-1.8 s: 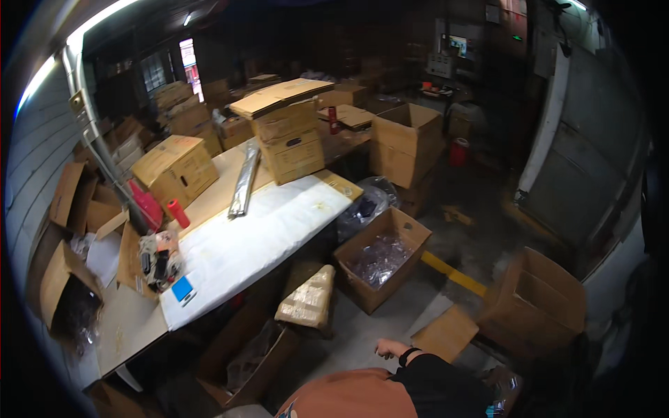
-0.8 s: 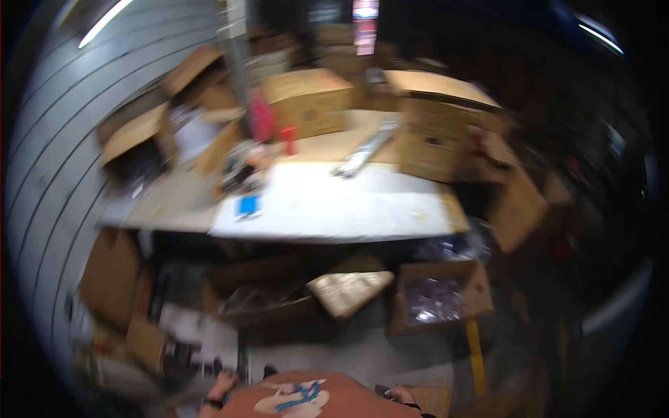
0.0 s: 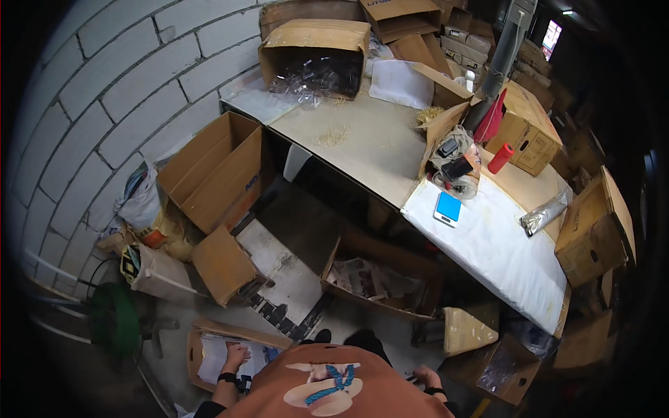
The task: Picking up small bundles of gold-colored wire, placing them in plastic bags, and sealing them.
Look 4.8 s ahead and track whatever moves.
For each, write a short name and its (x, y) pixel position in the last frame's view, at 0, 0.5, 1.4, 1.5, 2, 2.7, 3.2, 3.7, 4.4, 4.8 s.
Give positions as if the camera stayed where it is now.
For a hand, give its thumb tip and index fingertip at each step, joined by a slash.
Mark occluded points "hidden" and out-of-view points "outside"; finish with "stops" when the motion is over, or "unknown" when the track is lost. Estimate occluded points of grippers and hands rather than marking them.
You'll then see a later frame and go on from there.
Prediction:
tangled gold wire bundle with taped holder: (429, 117) (429, 117) (429, 117) (429, 117) (429, 117) (429, 117) (430, 132) (387, 131) (375, 128) (360, 113)
left hand: (248, 349)/(250, 351) (229, 327)/(231, 328) (286, 142)/(290, 136) (295, 136)/(299, 130) (296, 136)/(303, 131) (293, 136)/(301, 129) (294, 135)/(303, 128) stops
right hand: (413, 375)/(408, 373) (358, 254)/(354, 250) (321, 144)/(333, 137) (312, 141)/(324, 132) (397, 109)/(407, 105) (411, 120)/(430, 120) (426, 136)/(427, 144) (397, 132)/(409, 141) (388, 134)/(385, 140) (363, 122)/(366, 124)

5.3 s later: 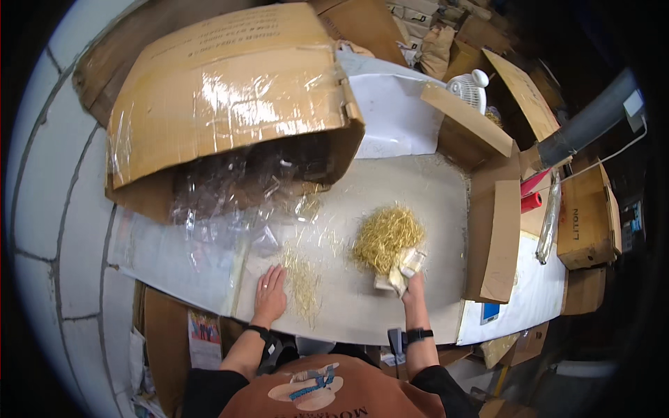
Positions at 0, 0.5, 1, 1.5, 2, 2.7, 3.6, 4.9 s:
tangled gold wire bundle with taped holder: (389, 242) (375, 238) (416, 210) (420, 197) (428, 204) (434, 202) (428, 202) (412, 210)
right hand: (403, 265)/(404, 257) (387, 261)/(387, 253) (433, 236)/(436, 227) (422, 231)/(420, 228) (428, 238)/(424, 232) (434, 235)/(432, 228) (429, 229)/(424, 226) (427, 230)/(426, 225)

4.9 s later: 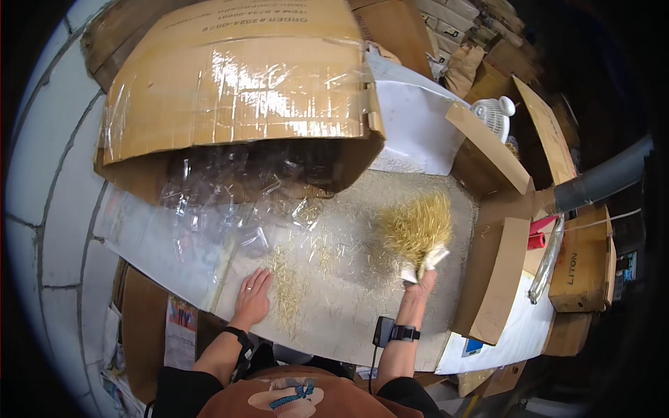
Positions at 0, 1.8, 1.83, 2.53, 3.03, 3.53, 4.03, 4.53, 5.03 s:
tangled gold wire bundle with taped holder: (416, 232) (463, 207) stops
small clear plastic container: hidden hidden hidden hidden (303, 315) (310, 313) (311, 328) (257, 348) (270, 347)
loose gold wire pieces: (285, 287) (285, 287) (285, 287) (285, 287) (285, 287) (285, 287) (285, 287) (285, 287) (315, 296)
left hand: (264, 296)/(272, 276) (272, 288)/(277, 273) (271, 287)/(276, 274) (277, 308)/(281, 299) (297, 300)/(308, 294) (305, 301)/(318, 302) (298, 317)/(316, 316) (250, 341)/(256, 338) (264, 336)/(274, 340)
right hand: (428, 254)/(427, 248) (328, 252)/(326, 247) (328, 260)/(325, 255) (314, 319)/(312, 316) (313, 324)/(320, 315) (325, 291)/(328, 281) (331, 319)/(336, 309) (332, 319)/(361, 310) (304, 303)/(324, 285)

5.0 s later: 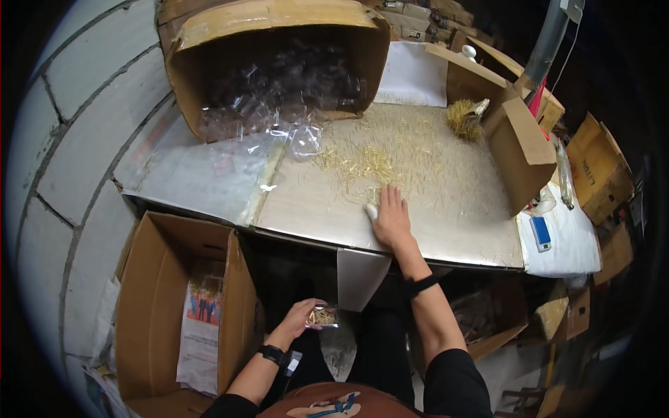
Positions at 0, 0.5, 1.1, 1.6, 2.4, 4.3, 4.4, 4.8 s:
small clear plastic container: (322, 316) (346, 317) (348, 318) (342, 327) (345, 320) (356, 334) (358, 334) (363, 331)
loose gold wire pieces: (371, 183) (376, 226) (351, 314) (342, 326) (347, 323) (360, 337) (362, 337) (366, 333)
left hand: (313, 299)/(325, 304) (335, 295)/(347, 302) (337, 298)/(351, 303) (332, 305)/(347, 314) (336, 304)/(348, 303) (358, 326)/(363, 315) (358, 325)/(363, 316) (357, 315)/(365, 314)
right hand: (358, 214)/(375, 191) (385, 222)/(398, 202) (369, 249)/(374, 228) (392, 316)/(388, 302) (366, 336)/(367, 313) (388, 328)/(385, 312) (386, 331)/(380, 314) (391, 323)/(391, 308)

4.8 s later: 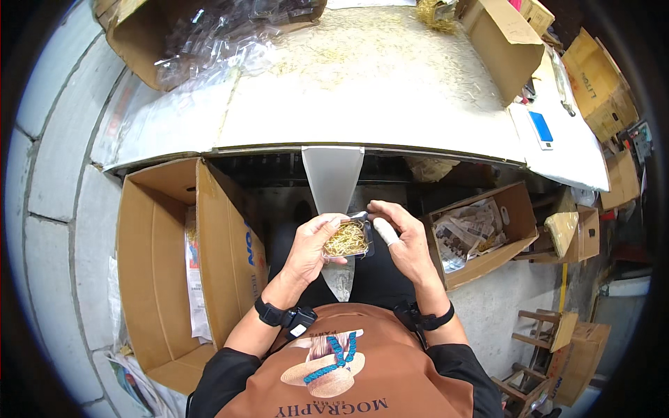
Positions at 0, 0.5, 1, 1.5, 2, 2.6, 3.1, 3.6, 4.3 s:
small clear plastic container: (346, 238) (347, 244) (332, 248) (340, 249) (342, 252) (349, 252) (351, 253) (340, 249) (346, 249)
loose gold wire pieces: (345, 239) (346, 245) (329, 249) (338, 251) (341, 254) (348, 253) (350, 254) (338, 249) (344, 250)
left hand: (335, 220)/(346, 219) (336, 226)/(348, 224) (316, 225)/(338, 224) (320, 233)/(339, 229) (333, 240)/(341, 233) (339, 239)/(348, 234) (342, 234)/(356, 233) (327, 227)/(346, 225) (328, 231)/(347, 227)
right hand: (375, 226)/(371, 207) (374, 231)/(366, 222) (346, 263)/(338, 238) (378, 247)/(380, 228) (366, 264)/(367, 253) (373, 249)/(373, 243) (372, 243)/(368, 233) (353, 269)/(348, 240) (355, 263)/(354, 243)

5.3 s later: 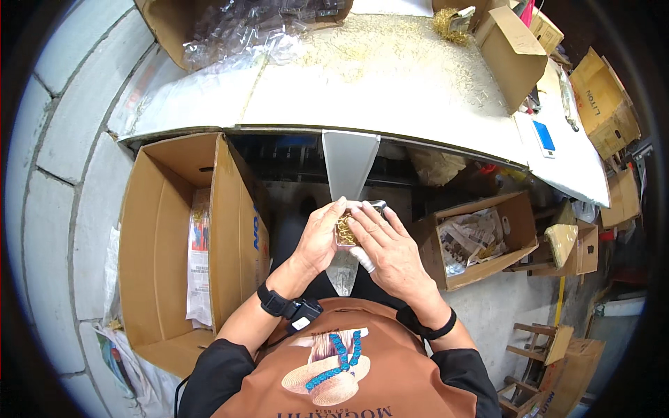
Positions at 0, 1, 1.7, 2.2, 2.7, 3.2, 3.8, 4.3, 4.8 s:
small clear plastic container: (352, 227) (173, 189) (266, 229) (261, 239) hidden hidden hidden hidden hidden
small clear plastic container: hidden hidden hidden hidden hidden (258, 70) (302, 219) (344, 217) (345, 221)
loose gold wire pieces: (346, 230) (172, 192) (267, 230) (261, 239) hidden hidden hidden hidden hidden
left hand: (340, 198)/(361, 204) (157, 189)/(169, 182) (254, 235)/(255, 230) (245, 246)/(249, 241) (200, 133)/(203, 130) (252, 82)/(251, 85) (297, 208)/(303, 203) (330, 194)/(349, 200) (333, 208)/(346, 208)
right hand: (358, 250)/(353, 219) (394, 208)/(392, 179) (347, 208)/(335, 183) (327, 216)/(315, 196) (380, 83)/(385, 68) (414, 110)/(426, 95) (354, 101)/(355, 85) (375, 161)/(369, 141) (350, 224)/(340, 210)

